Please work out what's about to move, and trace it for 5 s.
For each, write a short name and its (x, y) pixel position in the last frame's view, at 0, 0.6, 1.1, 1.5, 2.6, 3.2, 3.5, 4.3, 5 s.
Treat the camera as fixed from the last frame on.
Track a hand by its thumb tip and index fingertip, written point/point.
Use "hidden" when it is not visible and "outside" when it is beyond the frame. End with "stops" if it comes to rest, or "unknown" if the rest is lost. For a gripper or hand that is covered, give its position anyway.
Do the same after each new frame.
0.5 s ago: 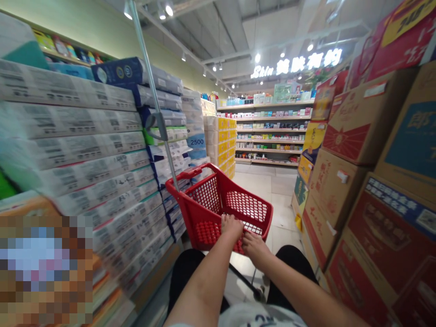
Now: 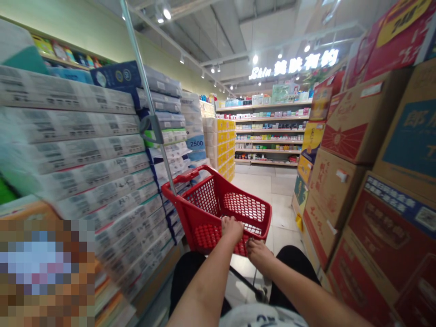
small red shopping cart: (219, 213) (218, 212) (220, 212) (220, 212) (219, 213) (219, 212) (219, 212) (227, 209) (229, 208)
beige cleaning rag: hidden hidden hidden hidden hidden (254, 242) (254, 232) (248, 234) (249, 239)
left hand: (240, 223)/(238, 225) (241, 222)/(239, 226) (241, 222)/(239, 226) (242, 221)/(239, 225) (242, 220)/(239, 225) (241, 220)/(239, 225) (242, 221)/(239, 225) (239, 219)/(239, 220) (238, 225)/(236, 216)
right hand: (244, 252)/(247, 256) (249, 258)/(249, 260) (253, 262)/(252, 262) unknown

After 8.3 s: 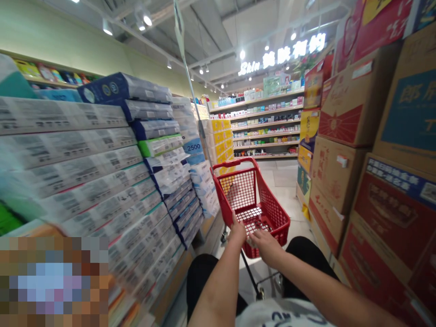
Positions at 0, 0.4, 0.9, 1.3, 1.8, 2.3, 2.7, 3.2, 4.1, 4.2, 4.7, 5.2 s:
beige cleaning rag: (251, 241) (260, 238) (255, 240) (264, 235) (275, 229) (273, 230) (277, 230) (275, 228) (278, 228) (276, 228) (271, 233) (256, 249)
right hand: (260, 249)/(248, 237) (271, 243)/(259, 233) (264, 247)/(250, 237) unknown

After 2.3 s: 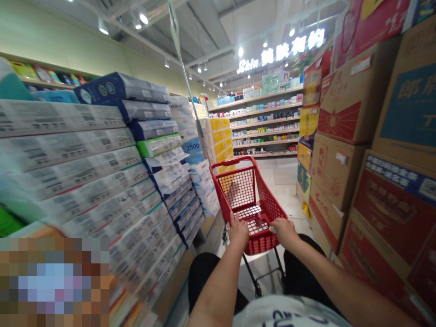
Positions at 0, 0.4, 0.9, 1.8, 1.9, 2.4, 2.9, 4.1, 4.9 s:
beige cleaning rag: (272, 228) (277, 228) (275, 226) (278, 226) (276, 226) (271, 231) (257, 247) (252, 253) (249, 256)
left hand: (246, 222)/(247, 225) (245, 221)/(246, 225) (260, 229)/(259, 234) (256, 225)/(254, 231) stops
right hand: (277, 231)/(271, 228) (281, 227)/(274, 225) (281, 229)/(271, 222) (281, 229)/(275, 213) (279, 229)/(278, 212) (276, 232)/(277, 221) (260, 243)/(256, 240) (251, 243)/(252, 247) (251, 244)/(251, 249)

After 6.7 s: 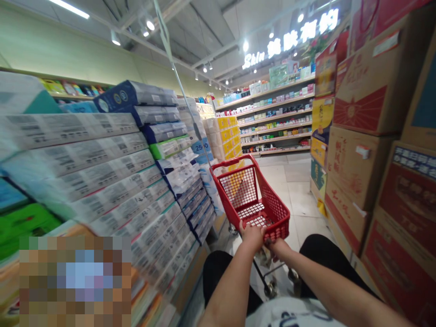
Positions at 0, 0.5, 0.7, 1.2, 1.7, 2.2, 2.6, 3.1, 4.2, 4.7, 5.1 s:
beige cleaning rag: (266, 253) (264, 253) (260, 253) (263, 252) (265, 250) (267, 247) (267, 248) (267, 247) (269, 246) stops
right hand: (264, 243)/(265, 247) (261, 242)/(262, 246) (259, 242)/(258, 246) (262, 238)/(261, 246) (267, 235)/(266, 241) (268, 232)/(267, 239) (268, 234)/(267, 241) (268, 235)/(267, 241) (270, 234)/(270, 242) (272, 237)/(270, 241) (275, 234)/(273, 238)

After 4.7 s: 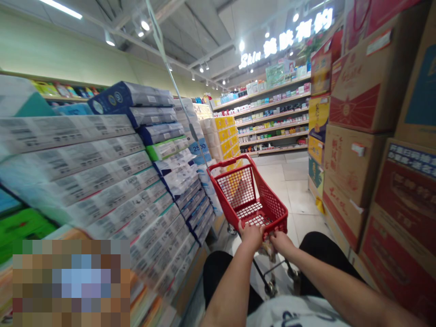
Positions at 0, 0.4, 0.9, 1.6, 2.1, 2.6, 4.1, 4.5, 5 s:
beige cleaning rag: (270, 246) (270, 244) (272, 243) (271, 245) (276, 239) (276, 240) (273, 245) (272, 249) (279, 239)
right hand: (271, 236)/(270, 241) (274, 233)/(272, 237) (277, 232)/(275, 237) (276, 234)/(274, 240) (282, 229)/(280, 234) (282, 229)/(279, 235) (277, 233)/(275, 238) (276, 236)/(273, 239) (284, 228)/(283, 233)

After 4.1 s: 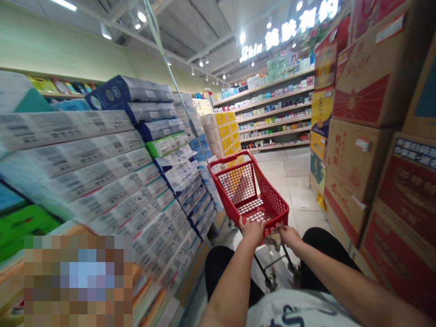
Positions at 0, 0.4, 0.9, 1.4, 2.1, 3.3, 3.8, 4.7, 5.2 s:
beige cleaning rag: (274, 239) (273, 243) (280, 233) (280, 233) (282, 231) (282, 233) stops
right hand: (278, 228)/(276, 233) (277, 230)/(274, 233) (285, 223)/(284, 228) (287, 222)/(286, 226) (289, 220)/(287, 224) (287, 221)/(285, 223) (284, 222)/(282, 224) stops

